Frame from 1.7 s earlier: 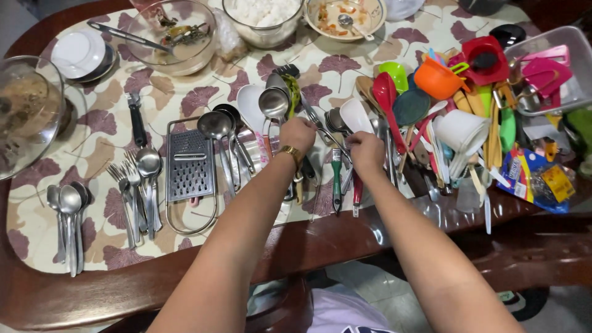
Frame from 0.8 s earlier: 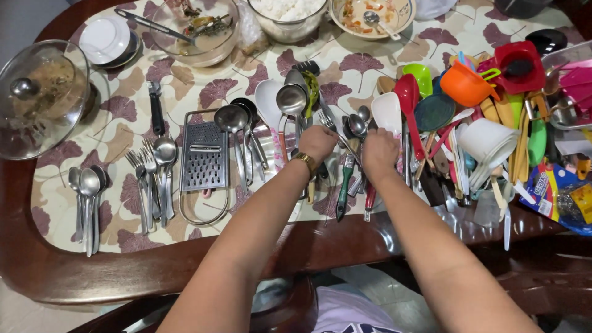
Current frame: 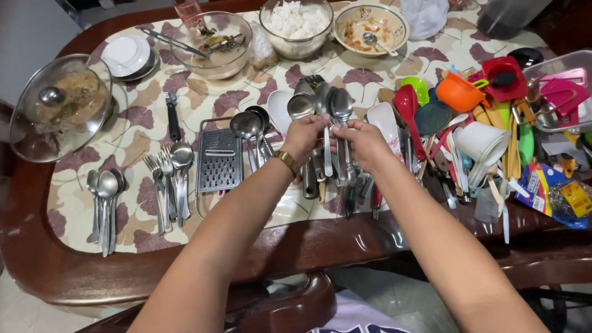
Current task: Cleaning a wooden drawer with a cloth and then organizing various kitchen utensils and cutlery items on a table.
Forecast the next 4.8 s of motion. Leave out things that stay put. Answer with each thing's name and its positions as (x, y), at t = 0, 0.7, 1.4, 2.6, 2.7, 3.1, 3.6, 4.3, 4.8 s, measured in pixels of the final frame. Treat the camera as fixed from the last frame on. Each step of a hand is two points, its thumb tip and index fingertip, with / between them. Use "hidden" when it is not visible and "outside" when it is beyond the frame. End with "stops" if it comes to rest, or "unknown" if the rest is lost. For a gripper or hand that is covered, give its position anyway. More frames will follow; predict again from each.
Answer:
steel spoon: (326, 128) (209, 168) (90, 202) (83, 198) (81, 199) (95, 205) stops
bunch of steel spoons: (344, 132) (226, 167) (134, 188) (103, 197) (103, 198) (97, 189) (108, 199) stops
left hand: (327, 116)/(328, 124) (210, 158)/(212, 159) (84, 202)/(79, 202) (81, 200)/(80, 200) (82, 199)/(80, 200) (91, 197)/(82, 193) (101, 185)/(98, 176) (299, 152)/(302, 148) (334, 142)/(336, 140)
right hand: (337, 128)/(336, 128) (218, 167)/(220, 164) (133, 187)/(136, 186) (111, 192)/(113, 186) (113, 193)/(112, 188) (115, 186)/(113, 181) (110, 182)/(101, 174) (312, 145)/(309, 134) (361, 147)/(363, 139)

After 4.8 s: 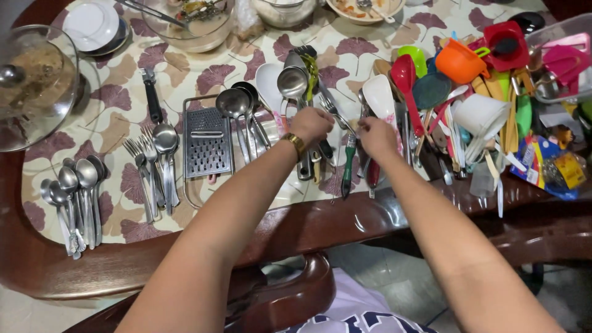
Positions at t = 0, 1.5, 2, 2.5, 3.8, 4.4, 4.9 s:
black slotted turner with steel handle: (316, 81) (358, 77) (350, 96) (336, 98) stops
steel fork: (339, 116) (303, 102) (290, 93) (293, 93) (177, 165) hidden hidden
left hand: (330, 127)/(332, 125) (303, 105)/(305, 107) (291, 98)/(294, 99) (299, 100)/(297, 104) (183, 169)/(180, 168) (187, 152)/(191, 147) (327, 136)/(333, 131)
right hand: (358, 131)/(361, 122) (360, 102)/(367, 97) (348, 117)/(357, 114) (342, 126)/(345, 114) (187, 186)/(177, 171) (192, 168)/(180, 154) (356, 135)/(358, 132)

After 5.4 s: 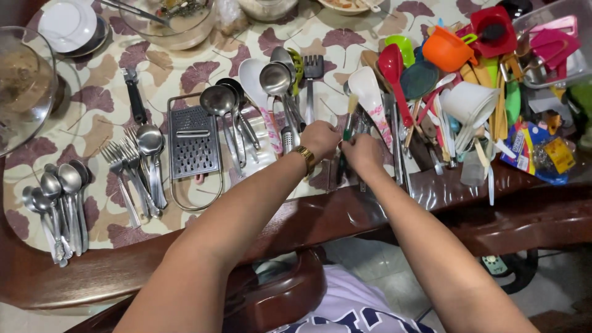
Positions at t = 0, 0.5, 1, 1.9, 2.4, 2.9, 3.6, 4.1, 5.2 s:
green-handled pastry brush: (348, 134) (322, 88) (292, 75) (343, 55) (341, 69) stops
white rice paddle with pink floral handle: (372, 103) (372, 103) (372, 103) (372, 103) (382, 94) (371, 105) (359, 118) stops
red-handled spoon: (352, 145) (352, 145) (352, 145) (352, 145) (352, 145) (352, 145) (348, 125) (236, 141) (86, 210)
steel tablespoon: hidden hidden hidden (357, 138) (357, 138) (354, 140) (331, 110) (211, 109) (61, 216)
left hand: (338, 135)/(338, 142) (322, 122)/(314, 119) (290, 95)/(282, 93) (333, 88)/(337, 81) (346, 117)/(344, 117) (348, 135)/(346, 136) (342, 101)/(340, 113) (222, 107)/(230, 112) (64, 214)/(62, 211)
right hand: (343, 144)/(352, 145) (324, 103)/(322, 108) (296, 92)/(293, 89) (335, 79)/(334, 72) (376, 106)/(381, 119) (356, 141)/(374, 139) (337, 113)/(336, 120) (231, 114)/(236, 115) (96, 207)/(98, 197)

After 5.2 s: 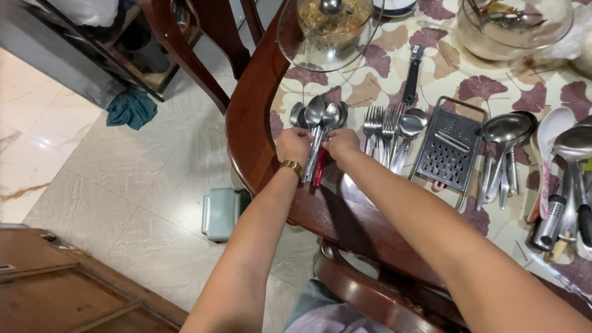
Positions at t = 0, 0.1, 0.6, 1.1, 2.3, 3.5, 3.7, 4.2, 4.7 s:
steel table knife: hidden hidden hidden hidden outside outside outside (421, 148) (378, 99)
fork with pale handle: hidden hidden hidden hidden hidden outside outside (408, 166) (390, 159)
large steel serving spoon: outside outside outside outside outside outside outside (482, 145) (436, 121)
left hand: (310, 137)/(306, 132) (312, 133)/(309, 128) (327, 121)/(333, 114) (543, 161)/(537, 151) outside outside outside (414, 163)/(401, 165) (371, 113)/(368, 111)
right hand: (325, 145)/(328, 137) (325, 141)/(329, 132) (346, 134)/(343, 118) (559, 162)/(550, 150) outside outside outside (441, 164)/(464, 165) (411, 138)/(420, 143)

